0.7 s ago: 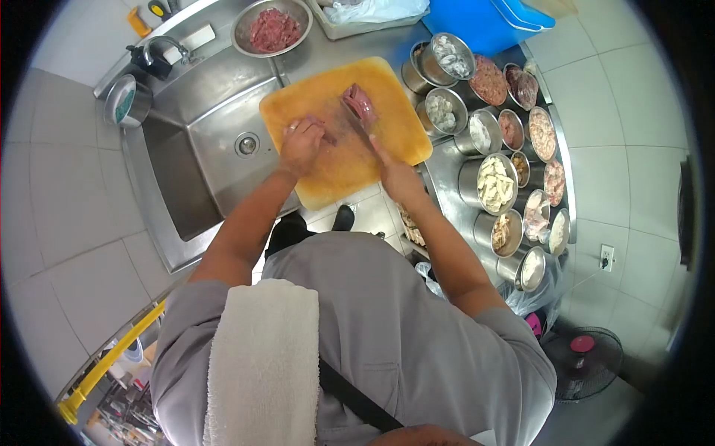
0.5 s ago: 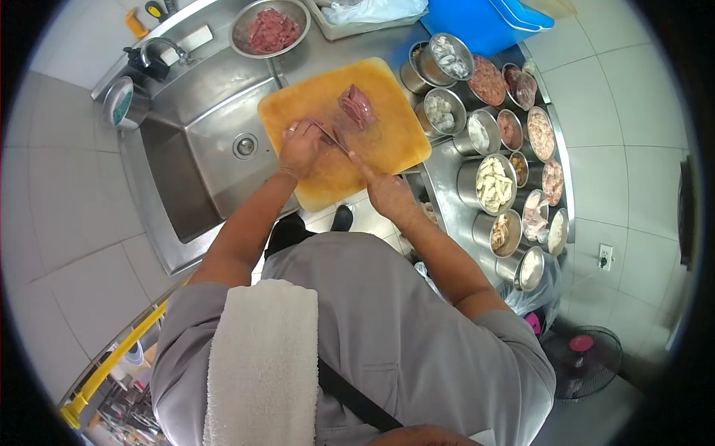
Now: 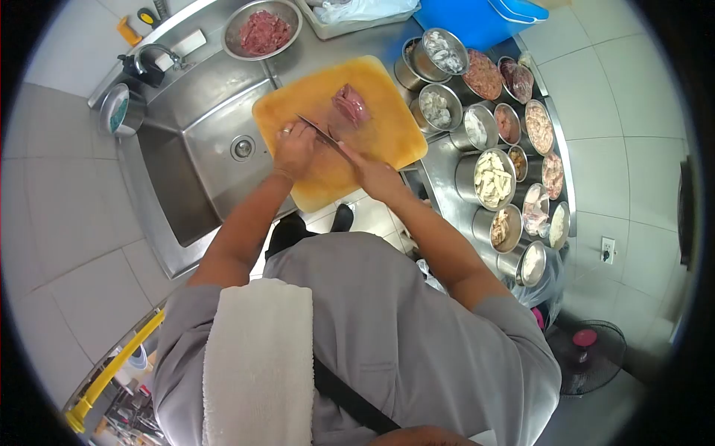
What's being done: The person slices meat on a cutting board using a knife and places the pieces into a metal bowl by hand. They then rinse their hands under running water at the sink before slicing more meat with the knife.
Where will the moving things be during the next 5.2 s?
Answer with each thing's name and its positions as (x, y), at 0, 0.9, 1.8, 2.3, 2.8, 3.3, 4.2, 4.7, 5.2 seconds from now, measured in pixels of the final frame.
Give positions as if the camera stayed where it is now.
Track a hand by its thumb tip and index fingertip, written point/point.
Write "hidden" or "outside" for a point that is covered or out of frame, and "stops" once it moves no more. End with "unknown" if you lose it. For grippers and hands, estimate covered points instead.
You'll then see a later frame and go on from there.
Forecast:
kitchen knife: (327, 138) (334, 163) (325, 140) (346, 146) (322, 143) (349, 166) (347, 168) (358, 157) (342, 147)
raw meat slices: (322, 136) (338, 114) (321, 145) (321, 146) (317, 147) (344, 125) (345, 127) (337, 129) (337, 129)
left hand: (311, 141)/(312, 134) (332, 108)/(333, 101) (315, 147)/(315, 143) (313, 148)/(315, 146) (312, 148)/(312, 144) (331, 112)/(334, 105) (343, 112)/(350, 105) (322, 116)/(322, 108) (308, 154)/(307, 145)
right hand: (360, 171)/(342, 144) (354, 186)/(340, 157) (360, 179)/(341, 148) (382, 181)/(365, 150) (358, 177)/(338, 145) (375, 196)/(364, 164) (368, 197)/(357, 166) (382, 185)/(370, 156) (379, 186)/(363, 154)

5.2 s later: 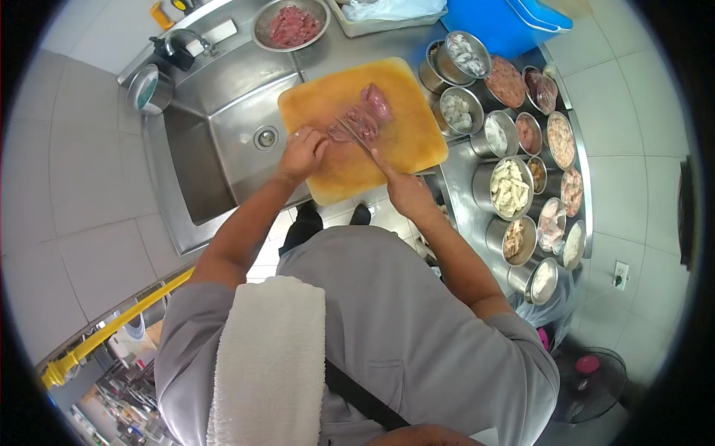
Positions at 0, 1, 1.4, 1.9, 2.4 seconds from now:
kitchen knife: (360, 140) (397, 136) (417, 160) (427, 165) (428, 170)
left hand: (326, 145)/(326, 136) (336, 143)/(342, 132) (353, 138)/(371, 116) (349, 115)/(356, 113) (325, 67)/(324, 52)
right hand: (393, 183)/(379, 149) (416, 172)/(412, 138) (422, 201)/(429, 168) (420, 202)/(436, 172) (416, 208)/(437, 180)

